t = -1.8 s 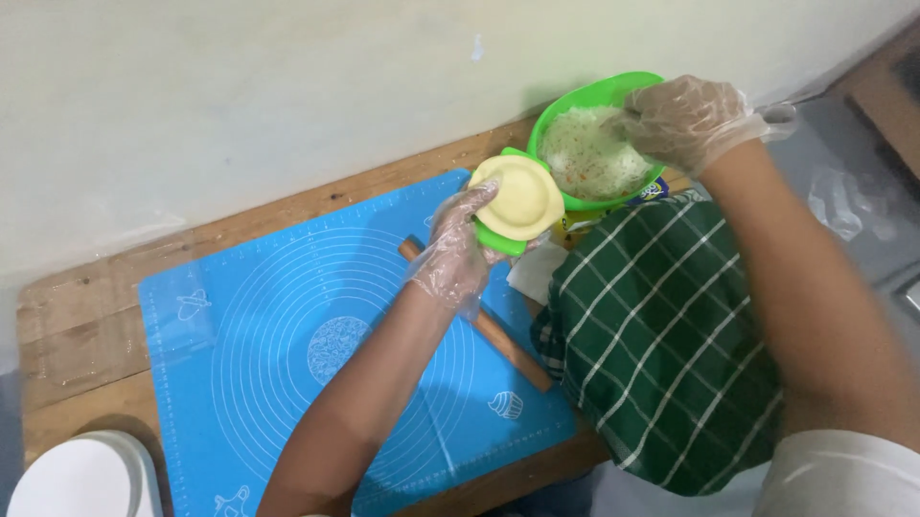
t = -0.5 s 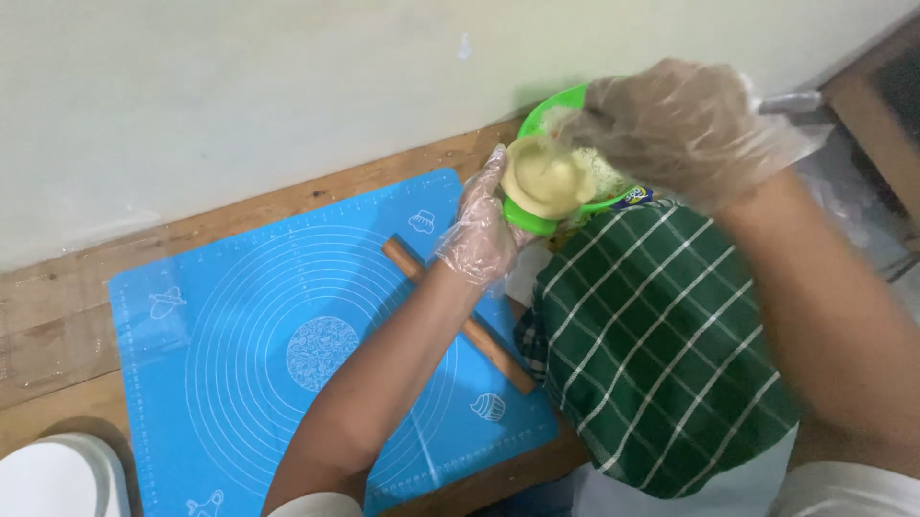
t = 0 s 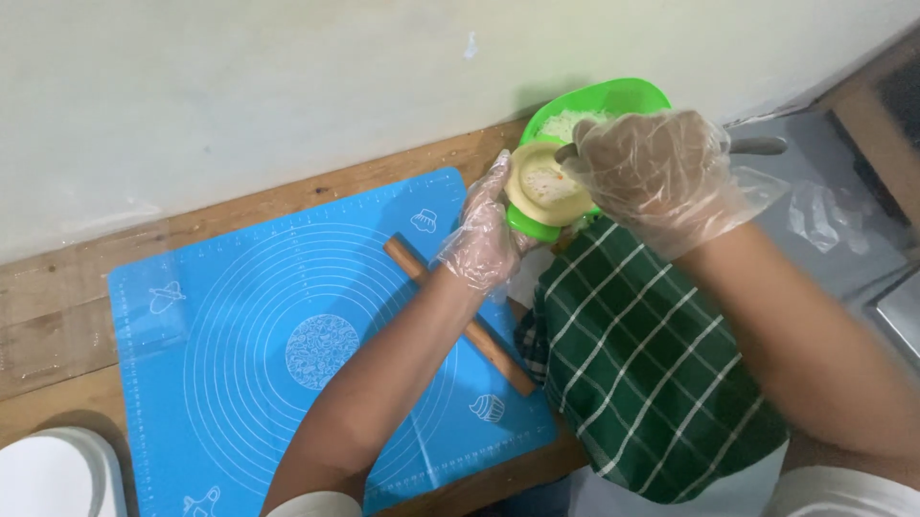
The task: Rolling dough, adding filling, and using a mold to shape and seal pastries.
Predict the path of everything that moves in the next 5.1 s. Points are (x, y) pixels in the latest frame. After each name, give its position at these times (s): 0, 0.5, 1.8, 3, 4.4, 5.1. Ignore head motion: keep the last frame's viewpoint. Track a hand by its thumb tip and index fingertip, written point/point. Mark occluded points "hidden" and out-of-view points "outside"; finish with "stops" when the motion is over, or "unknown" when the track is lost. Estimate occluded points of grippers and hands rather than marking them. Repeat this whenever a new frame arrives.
green pastry mold lined with dough: (548, 188) (546, 190) (494, 198) (505, 189) (519, 200) (516, 200)
metal spoon: (666, 149) (654, 154) (660, 150) (702, 113) (604, 156) (636, 147)
left hand: (515, 151)/(528, 159) (510, 149)/(524, 156) (447, 175)/(476, 177) (457, 169)/(498, 156) (486, 166)/(508, 171) (482, 164)/(505, 167)
right hand: (586, 129)/(597, 136) (586, 129)/(602, 141) (607, 157)/(624, 159) (590, 116)/(647, 117) (507, 162)/(565, 174) (557, 149)/(598, 168)

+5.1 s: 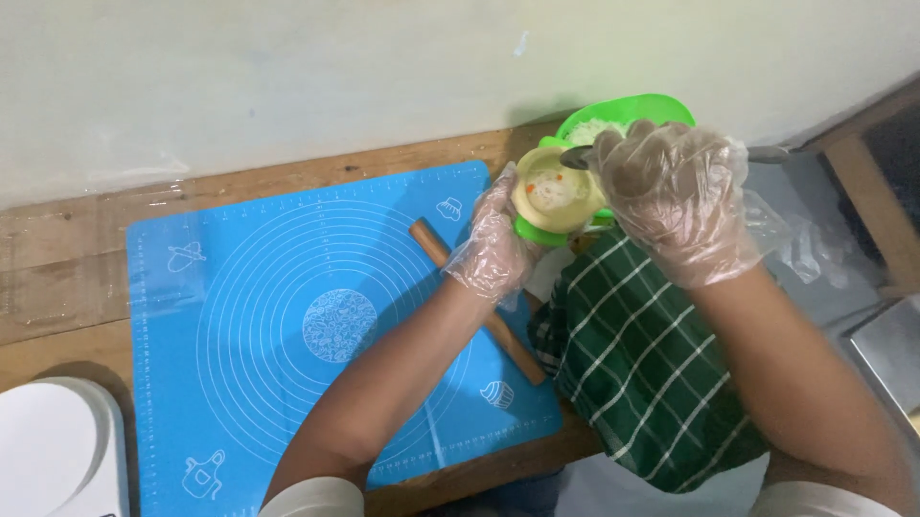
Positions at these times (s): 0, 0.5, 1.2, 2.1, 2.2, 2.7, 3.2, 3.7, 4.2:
green pastry mold lined with dough: (552, 194) (555, 192) (553, 197) (444, 222) (423, 229) (335, 257) (318, 269) stops
metal spoon: (671, 155) (650, 169) (653, 166) (645, 175) stops
left hand: (525, 156)/(544, 162) (525, 157)/(544, 163) (538, 156)/(547, 163) (390, 209)/(423, 191) (367, 217)/(399, 194) (284, 261)/(315, 237) (267, 271)/(296, 256) (276, 263)/(300, 251) (280, 261)/(304, 249)
right hand: (597, 149)/(635, 171) (602, 162)/(626, 163) (557, 192)/(633, 171) (511, 189)/(502, 168) (461, 217)/(434, 187) (348, 297)/(340, 250) (302, 291)/(290, 266) (281, 264)/(306, 267) (338, 269)/(345, 266)

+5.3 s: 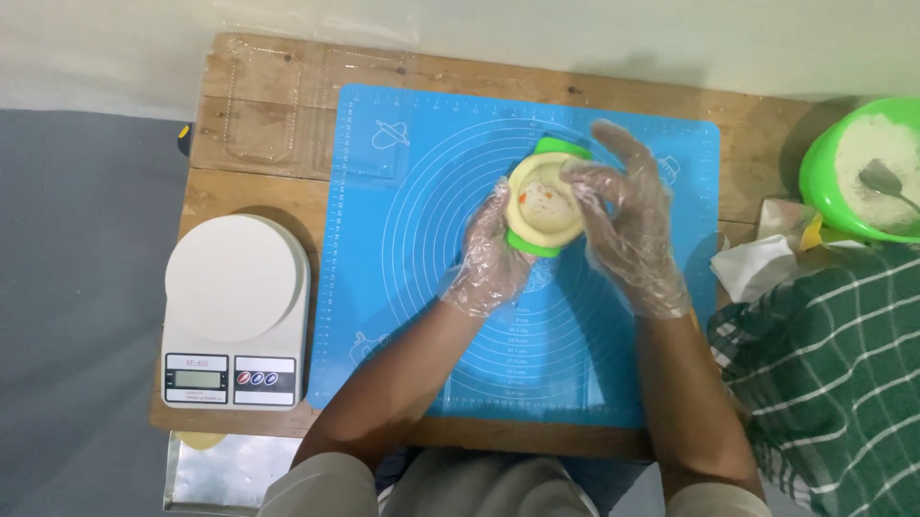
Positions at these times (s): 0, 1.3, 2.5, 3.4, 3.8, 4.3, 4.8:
green pastry mold lined with dough: (546, 198) (552, 200) (547, 197) (552, 202) (548, 206) (520, 196) (576, 224)
left hand: (511, 176)/(534, 173) (510, 168)/(537, 169) (508, 169)/(522, 158) (517, 170)/(532, 162) (506, 170)/(532, 157) (456, 173)/(505, 142) (590, 255)/(563, 195)
right hand: (571, 183)/(582, 148) (593, 179)/(605, 130) (574, 210)/(592, 142) (595, 169)/(593, 151) (579, 177)/(583, 158) (520, 242)/(543, 190) (645, 238)/(626, 200)

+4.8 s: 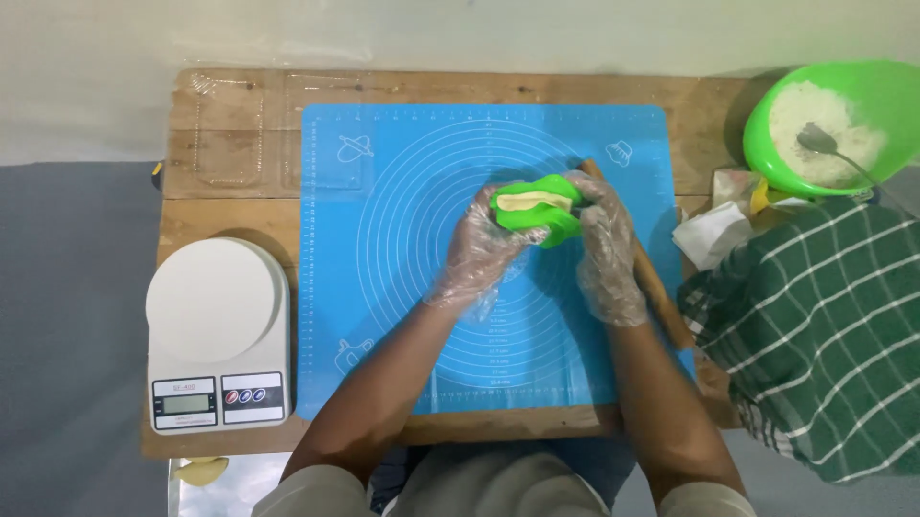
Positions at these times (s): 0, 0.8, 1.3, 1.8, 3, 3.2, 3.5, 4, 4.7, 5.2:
green pastry mold lined with dough: (535, 210) (517, 237) (495, 228) (512, 236) (516, 232) (514, 230) (512, 234) (516, 230) (509, 238) (507, 228)
left hand: (553, 238)/(522, 186) (509, 228)/(519, 207) (441, 192)/(467, 204) (517, 249)/(491, 222) (517, 223)/(491, 206) (511, 213)/(497, 207) (492, 220)/(481, 204) (502, 212)/(499, 208) (480, 204)/(483, 213) (505, 220)/(484, 204)
right hand: (595, 212)/(577, 181) (527, 223)/(534, 229) (496, 250)/(511, 227) (510, 241)/(526, 226) (514, 232)/(527, 219) (515, 231)/(534, 236) (520, 221)/(536, 224) (506, 223)/(544, 208) (521, 217)/(534, 224) (513, 227)/(530, 216)

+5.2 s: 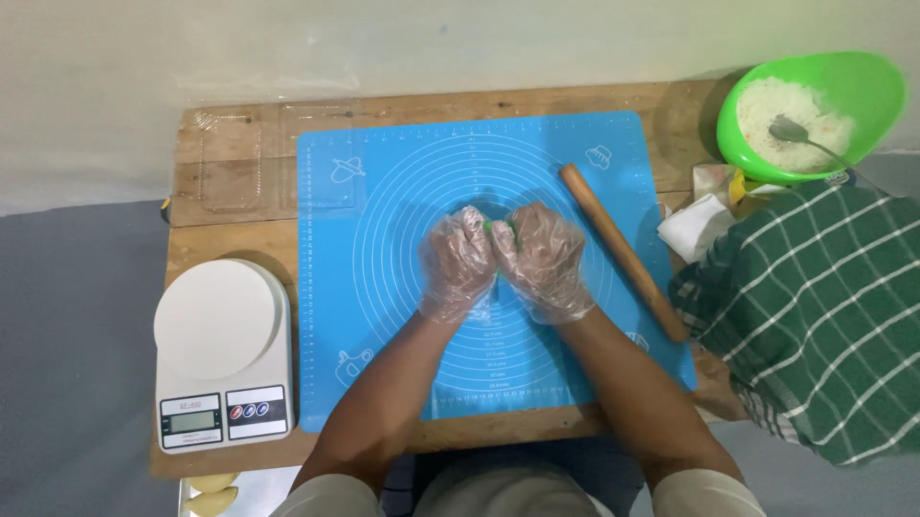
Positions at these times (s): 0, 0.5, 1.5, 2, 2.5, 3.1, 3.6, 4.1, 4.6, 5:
left hand: (489, 224)/(468, 211) (467, 207)/(457, 210) (448, 208)/(466, 224) (479, 219)/(479, 214) (455, 208)/(464, 219) (499, 226)/(471, 220) (465, 205)/(474, 221) (476, 219)/(465, 212) (466, 213)/(474, 228) (501, 215)/(481, 206)

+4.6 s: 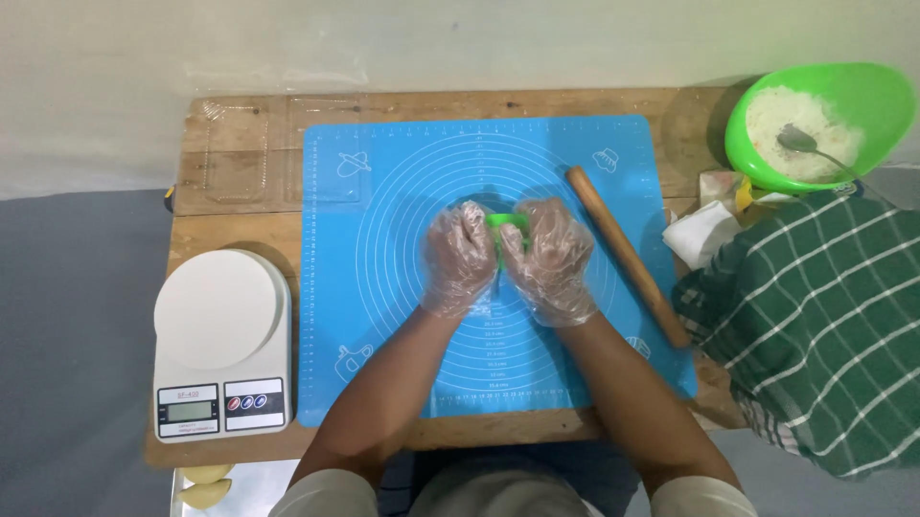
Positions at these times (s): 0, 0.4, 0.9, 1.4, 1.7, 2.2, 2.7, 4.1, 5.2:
left hand: (472, 210)/(479, 226) (507, 214)/(487, 204) (465, 205)/(479, 220) (480, 208)/(480, 229) (465, 201)/(475, 219) (478, 215)/(485, 230) (473, 210)/(486, 223) (477, 201)/(479, 226) (474, 212)/(475, 207)
right hand: (496, 225)/(517, 214) (502, 230)/(523, 233) (508, 220)/(526, 230) (498, 224)/(514, 213) (507, 222)/(521, 228) (499, 231)/(517, 231) (505, 223)/(522, 228) (506, 220)/(526, 229) (512, 221)/(529, 236)

